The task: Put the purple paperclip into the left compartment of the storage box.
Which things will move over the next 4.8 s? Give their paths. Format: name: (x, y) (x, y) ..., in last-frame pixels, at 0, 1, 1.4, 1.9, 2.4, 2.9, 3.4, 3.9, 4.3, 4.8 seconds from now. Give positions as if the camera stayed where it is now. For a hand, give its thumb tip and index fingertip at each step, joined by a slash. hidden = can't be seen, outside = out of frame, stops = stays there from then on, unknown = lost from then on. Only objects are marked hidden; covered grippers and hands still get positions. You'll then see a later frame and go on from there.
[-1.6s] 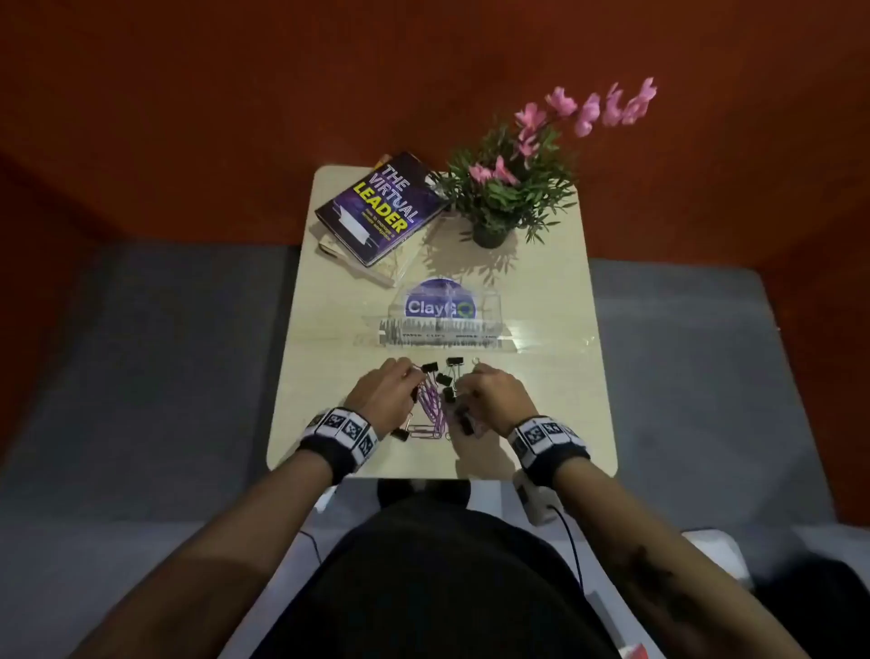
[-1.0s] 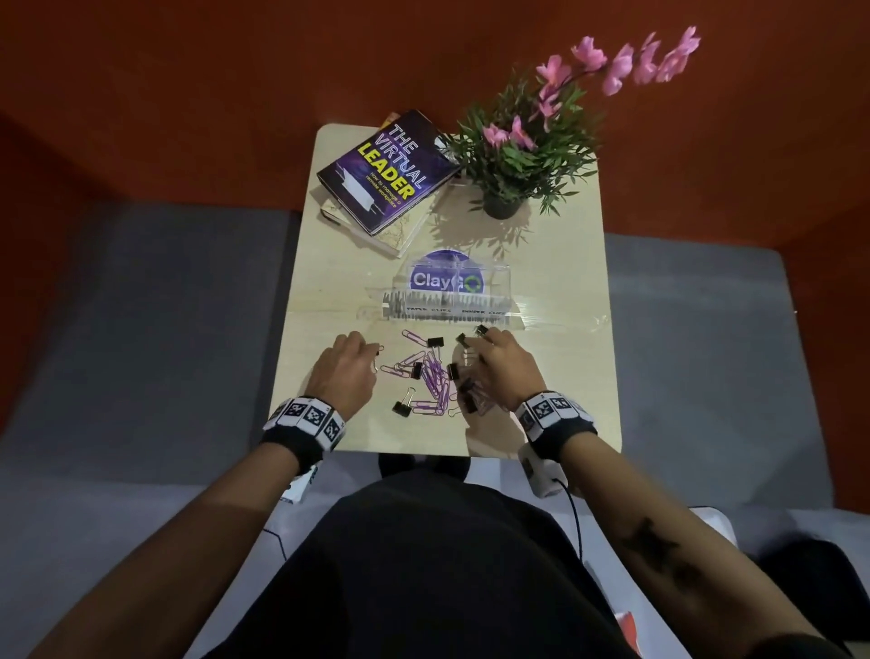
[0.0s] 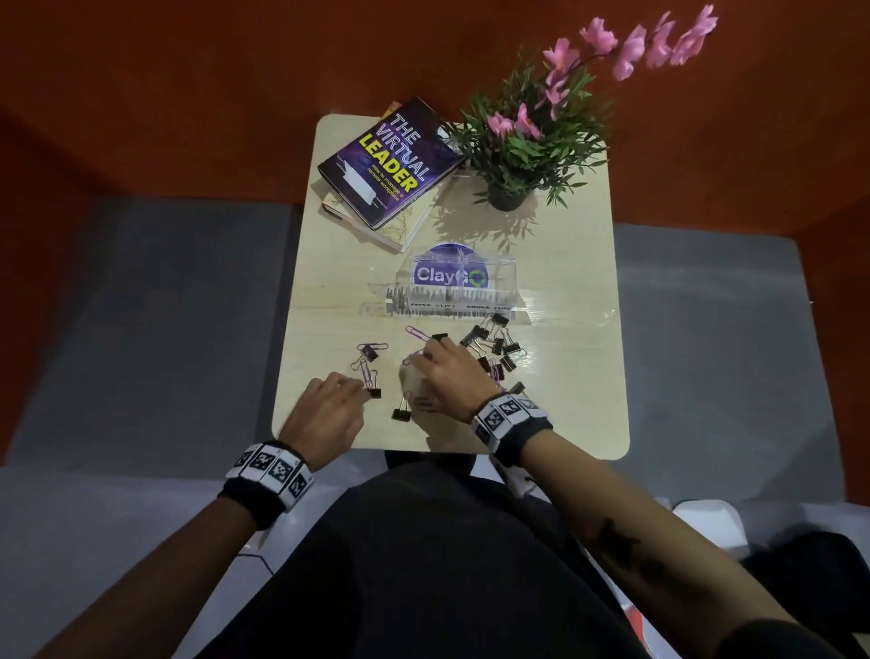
bunch of purple paperclips: (438, 378) (438, 378) (435, 369) (436, 371) (432, 372) (438, 365) (440, 355) (454, 292) (432, 292) (432, 292)
left hand: (353, 415)/(363, 404) (424, 392)/(413, 356) (425, 388)/(419, 354) (414, 366)/(435, 338) (419, 390)/(421, 359) (423, 372)/(430, 348) (429, 352)/(429, 352) (446, 277)/(442, 274) (389, 308)/(402, 306) (429, 363)/(455, 340)
right hand: (428, 398)/(417, 365) (480, 392)/(477, 379) (478, 397)/(469, 373) (502, 395)/(495, 383) (462, 394)/(457, 373) (451, 376)/(454, 375) (457, 366)/(464, 377) (463, 311)/(465, 312) (461, 295)/(456, 297) (534, 386)/(522, 385)

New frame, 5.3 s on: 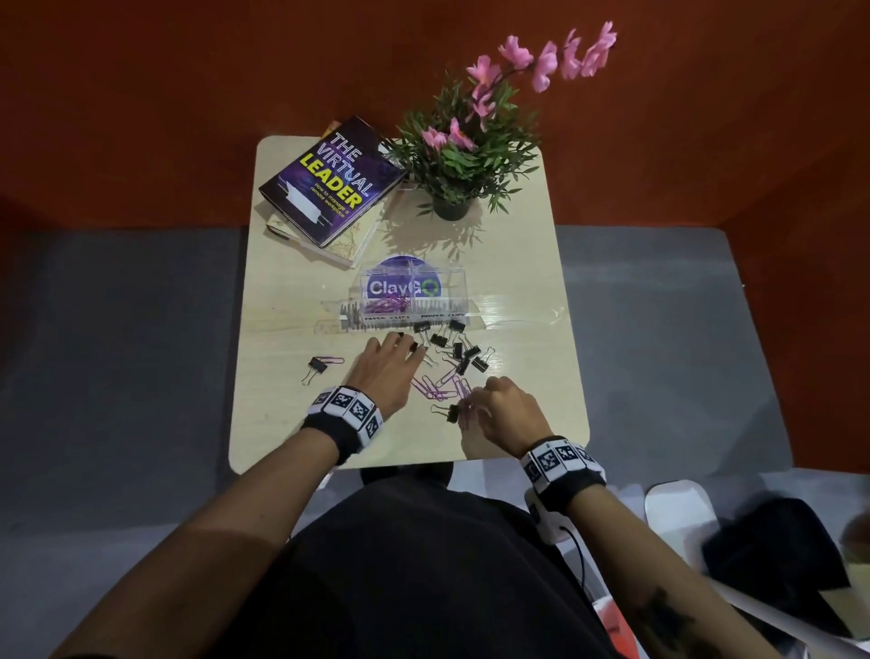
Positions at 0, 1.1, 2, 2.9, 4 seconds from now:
small bunch of purple paperclips: (438, 387) (438, 387) (411, 385) (362, 381) (403, 387)
left hand: (400, 376)/(421, 347) (402, 421)/(430, 398) (358, 420)/(371, 387) (311, 407)/(322, 372) (382, 397)/(389, 370)
right hand: (480, 411)/(470, 406) (470, 417)/(457, 410) (440, 407)/(432, 388) (381, 388)/(370, 363) (411, 397)/(425, 378)

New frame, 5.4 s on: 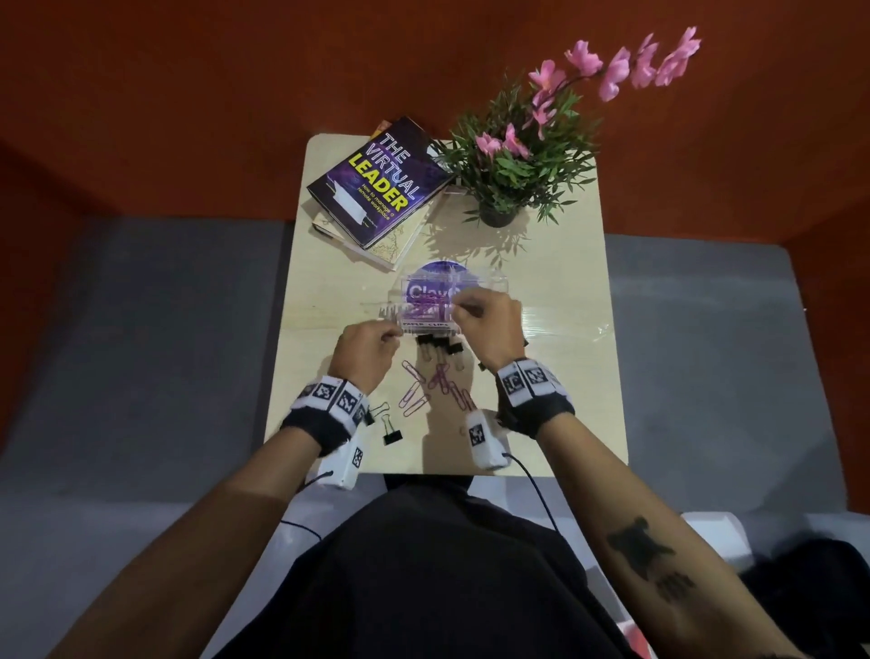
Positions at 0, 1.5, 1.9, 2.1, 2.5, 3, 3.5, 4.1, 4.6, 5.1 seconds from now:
small bunch of purple paperclips: (435, 386) (428, 381) (445, 377) (447, 378) (447, 378) (453, 385) hidden hidden hidden (426, 304)
left hand: (395, 340)/(401, 332) (409, 383)/(413, 381) (420, 341)/(424, 338) (428, 295)/(431, 293) (412, 340)/(417, 337) (423, 384)/(444, 378) unknown
right hand: (457, 310)/(449, 306) (433, 388)/(441, 387) (451, 381)/(457, 382) (469, 346)/(467, 350) (437, 311)/(448, 315) (544, 476)/(545, 486) unknown

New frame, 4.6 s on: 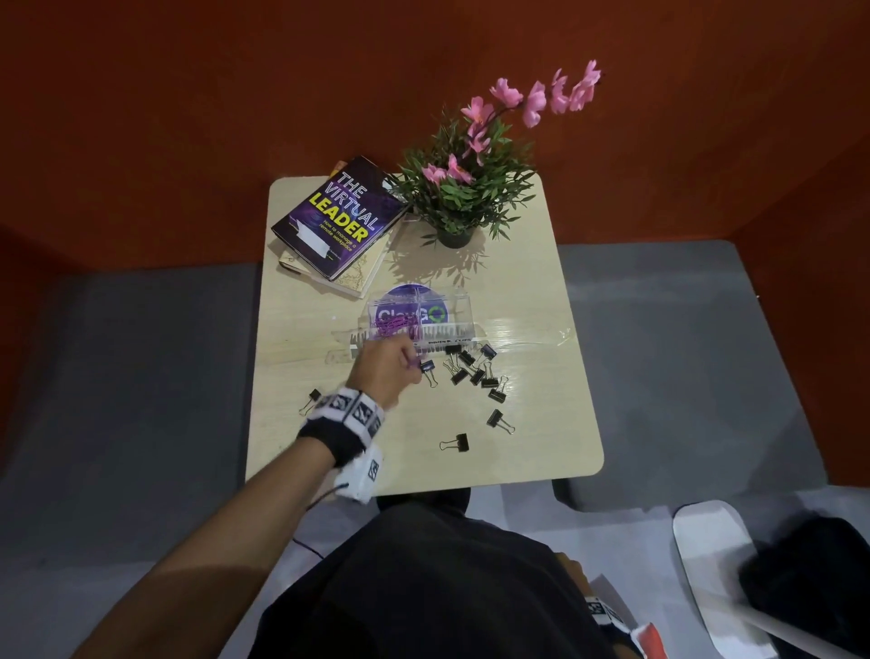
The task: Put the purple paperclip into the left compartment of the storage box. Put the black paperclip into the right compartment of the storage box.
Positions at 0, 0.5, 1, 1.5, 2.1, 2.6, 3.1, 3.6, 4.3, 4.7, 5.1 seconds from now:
bunch of black binder clips: (473, 368) (473, 368) (460, 365) (430, 386) (422, 397) (421, 392) (427, 382) (443, 306) (444, 321) stops
black binder clip: (313, 398) (330, 398) (347, 399) (393, 361) hidden hidden hidden hidden hidden hidden hidden
black binder clip: (373, 458) (373, 458) (380, 432) (426, 417) (421, 436) hidden hidden hidden hidden hidden hidden
black binder clip: (458, 443) (458, 443) (458, 443) (458, 443) (458, 443) (458, 443) (458, 443) (458, 443) (458, 443) (460, 427) (454, 410)

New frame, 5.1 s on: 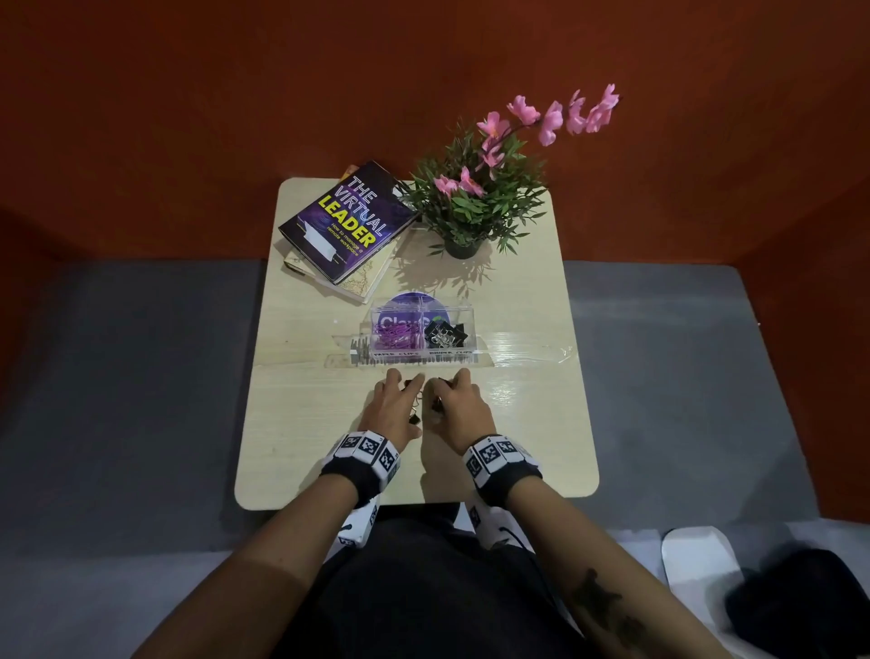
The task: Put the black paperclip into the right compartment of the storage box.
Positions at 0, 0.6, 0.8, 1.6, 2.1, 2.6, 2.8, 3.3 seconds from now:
black binder clip: (451, 422) (444, 397) hidden hidden hidden hidden hidden hidden
small bunch of black binder clips: (426, 402) (436, 398) (441, 398) (447, 402) (442, 400) (461, 406) (468, 407) (455, 334)
left hand: (414, 435)/(420, 377) (419, 407)/(422, 377) (413, 398)/(413, 391) (461, 332)/(459, 319) (418, 412)/(439, 370) (436, 420)/(445, 389) (434, 414)/(439, 403) (422, 407)/(427, 395)
right hand: (435, 419)/(433, 395) (438, 421)/(440, 401) (455, 404)/(453, 401) (475, 382)/(479, 377) (438, 418)/(449, 395) (463, 422)/(472, 405) (469, 416)/(474, 409) (458, 346)/(459, 342)

